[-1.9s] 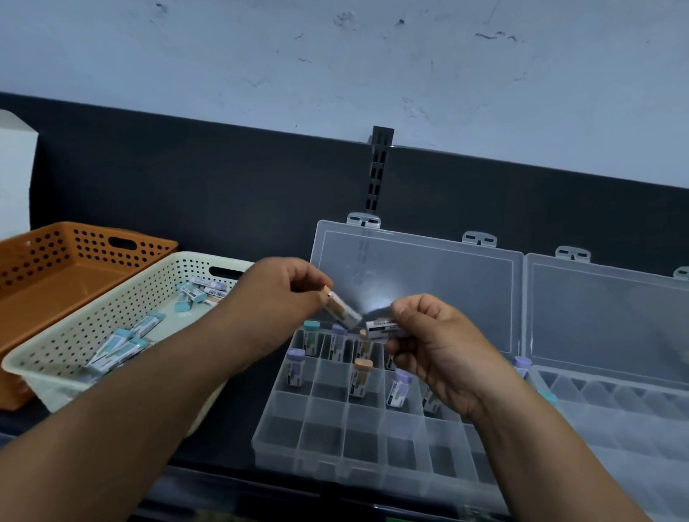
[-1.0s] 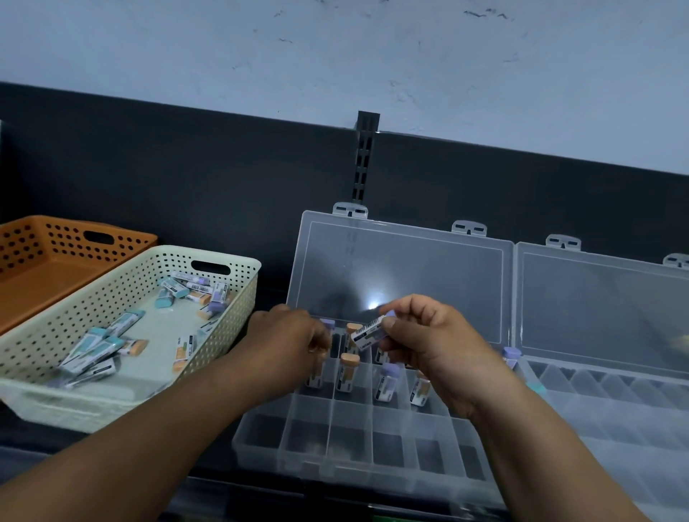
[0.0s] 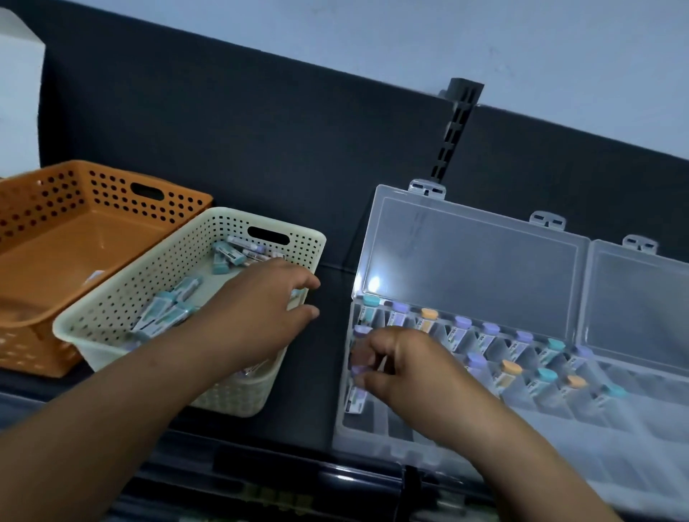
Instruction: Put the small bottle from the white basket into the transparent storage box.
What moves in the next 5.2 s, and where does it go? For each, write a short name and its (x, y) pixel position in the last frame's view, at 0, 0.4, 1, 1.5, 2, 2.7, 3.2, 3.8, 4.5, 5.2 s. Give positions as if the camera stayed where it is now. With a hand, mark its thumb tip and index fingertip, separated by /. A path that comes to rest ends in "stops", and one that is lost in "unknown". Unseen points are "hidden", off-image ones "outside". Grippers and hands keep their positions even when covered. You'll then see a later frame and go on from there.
small teal-capped bottle: hidden hidden hidden hidden hidden hidden (225, 219) (453, 273) (632, 441) (492, 381)
small purple-capped bottle: hidden hidden hidden hidden hidden hidden (215, 257) (505, 312) (642, 385) (534, 400)
small orange-capped bottle: hidden hidden hidden hidden hidden hidden (243, 243) (570, 329) outside (598, 384)
small orange-capped bottle: hidden hidden hidden hidden hidden hidden (240, 256) (559, 339) outside hidden
left hand: (322, 302)/(324, 272) (322, 299)/(326, 271) (208, 270)/(212, 231) (207, 260)/(212, 220) (169, 301)/(171, 238) (161, 302)/(172, 247) (201, 229)/(206, 187) (430, 250)/(440, 272) (642, 391)/(642, 401) (509, 371)/(509, 359)
right hand: (352, 373)/(354, 375) (353, 379)/(358, 358) (243, 266)/(250, 244) (214, 251)/(241, 238) (204, 262)/(231, 231) (216, 262)/(204, 253) (234, 239)/(206, 217) (553, 293)/(504, 274) (653, 392)/(655, 374) (540, 378)/(542, 384)

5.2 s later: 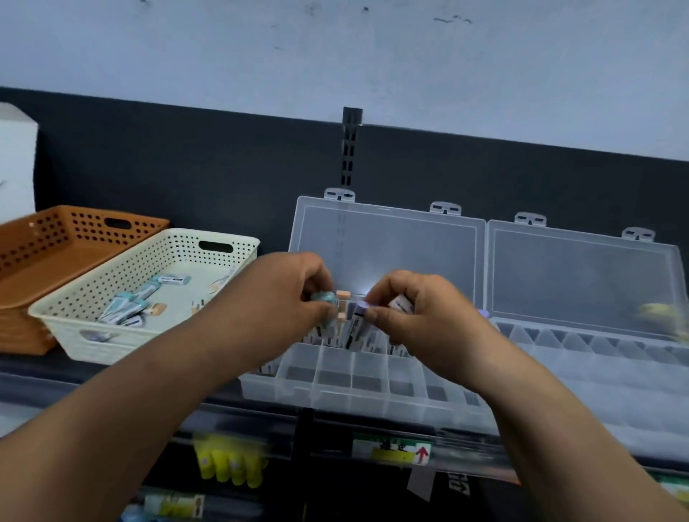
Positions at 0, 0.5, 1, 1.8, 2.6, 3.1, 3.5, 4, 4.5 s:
small teal-capped bottle: (325, 313) (308, 349) (306, 355) hidden hidden hidden hidden hidden hidden
small purple-capped bottle: (356, 324) (321, 347) (323, 355) hidden hidden hidden hidden hidden hidden
small orange-capped bottle: (402, 307) hidden hidden (398, 326) (416, 332) (372, 354) (366, 365) (367, 368) (365, 360)
small orange-capped bottle: hidden hidden hidden (409, 328) (439, 338) (422, 347) (407, 358) (406, 369) (406, 370)
left hand: (338, 305)/(337, 296) (308, 334)/(319, 327) (314, 340)/(321, 327) (422, 357)/(401, 333) (410, 313)/(418, 307) (379, 334)/(394, 333) (373, 349)/(386, 347) (378, 350)/(390, 344) (365, 334)/(371, 310)
right hand: (358, 306)/(365, 313) (329, 335)/(338, 341) (329, 342)/(333, 346) (399, 305)/(390, 293) (425, 321)/(416, 316) (417, 338)/(412, 331) (404, 351)/(399, 345) (402, 362)/(397, 351) (388, 333)/(384, 313)

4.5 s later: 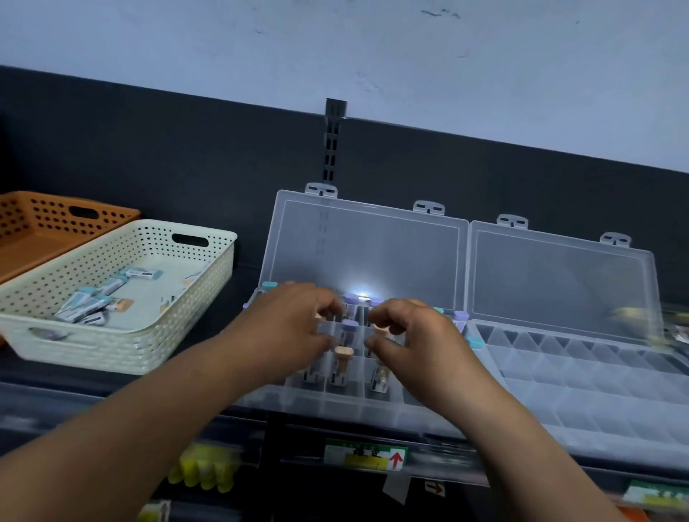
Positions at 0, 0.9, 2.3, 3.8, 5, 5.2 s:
small orange-capped bottle: hidden hidden hidden (223, 237) (429, 355) (428, 364)
small teal-capped bottle: hidden hidden hidden (264, 224) (476, 354) (466, 367)
small teal-capped bottle: hidden hidden hidden (265, 263) (517, 375) (499, 383)
left hand: (340, 336)/(347, 311) (51, 292)/(66, 244) (49, 284)/(64, 237) (232, 245)/(223, 232) (436, 341)/(441, 344) (438, 352)/(444, 352)
right hand: (364, 336)/(360, 314) (78, 306)/(85, 259) (75, 332)/(67, 322) (253, 234)/(246, 225) (475, 349)/(478, 343) (456, 359)/(455, 356)

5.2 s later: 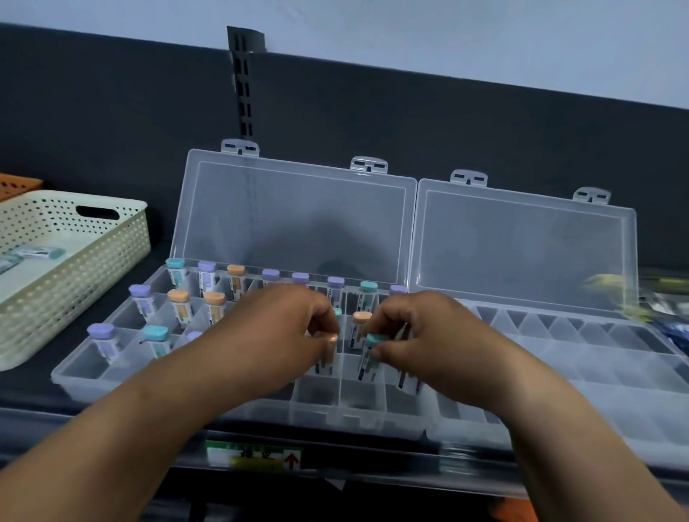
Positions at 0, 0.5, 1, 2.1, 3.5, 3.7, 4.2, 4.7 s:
small teal-capped bottle: (370, 356) (359, 369) hidden (364, 370) hidden hidden hidden hidden
small teal-capped bottle: (410, 373) (399, 394) (425, 328) (405, 374) hidden hidden hidden hidden
left hand: (342, 337)/(345, 339) (339, 344)/(346, 334) (439, 329)/(427, 322) (375, 418)/(377, 322) outside outside outside outside
right hand: (363, 346)/(362, 342) (352, 367)/(346, 348) (401, 301)/(416, 287) (403, 361)/(399, 362) outside/(22, 174) outside/(10, 196) outside outside/(2, 276)

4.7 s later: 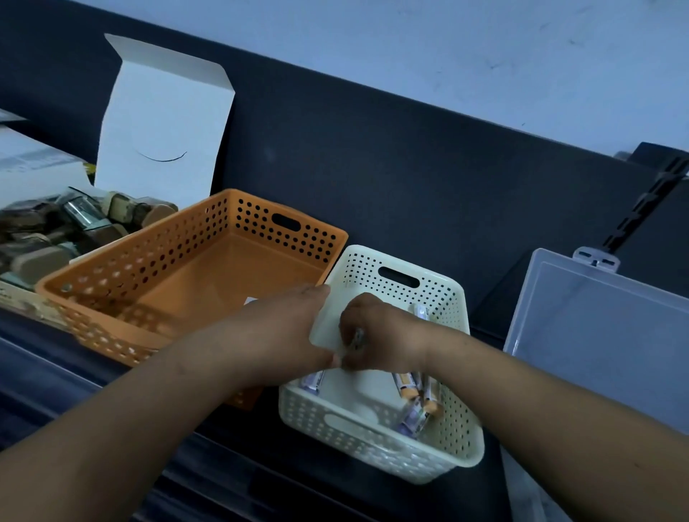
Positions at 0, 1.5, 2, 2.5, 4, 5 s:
small teal-capped bottle: hidden hidden (538, 315) (623, 360) (534, 407) (604, 438)
small teal-capped bottle: hidden hidden (544, 350) (580, 332) (561, 357) (652, 381)
small purple-capped bottle: (312, 381) (396, 300) (521, 333) (581, 305) (567, 333) outside
left hand: (350, 354)/(343, 274) (432, 368)/(402, 254) (543, 345)/(550, 334) (554, 318)/(561, 314) (539, 340)/(545, 339) (614, 354)/(631, 353)
right hand: (341, 364)/(345, 345) (387, 325)/(399, 303) (511, 329)/(532, 321) (608, 356)/(601, 331) (547, 411)/(529, 391) (688, 394)/(676, 352)

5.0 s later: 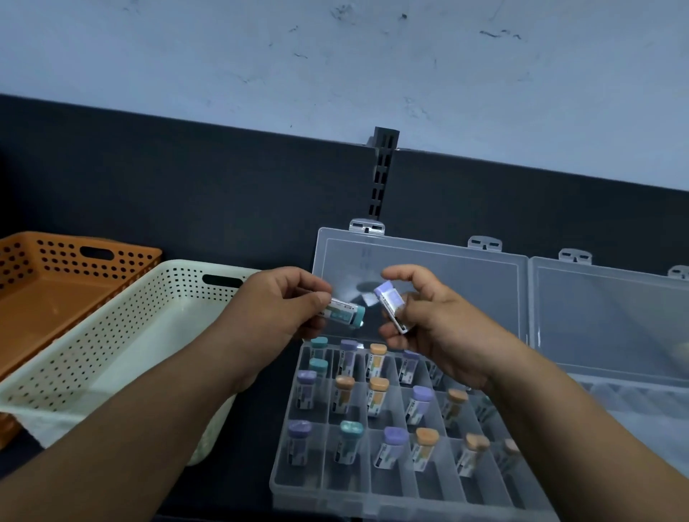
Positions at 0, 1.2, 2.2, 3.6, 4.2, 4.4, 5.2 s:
small teal-capped bottle: (342, 312) (362, 362) (350, 367) stops
small purple-capped bottle: (394, 306) (384, 368) stops
small orange-capped bottle: hidden hidden hidden hidden (177, 348) (171, 342) (220, 248)
left hand: (321, 299)/(332, 294) (350, 356)/(369, 353) (340, 348)/(359, 330) (141, 329)/(147, 294) (129, 344)/(131, 302) (129, 345)/(130, 304) (223, 311)/(207, 296)
right hand: (397, 317)/(377, 285) (382, 364)/(375, 366) (387, 344)/(368, 337) (183, 368)/(176, 334) (192, 368)/(165, 349) (190, 350)/(164, 345) (206, 280)/(202, 243)

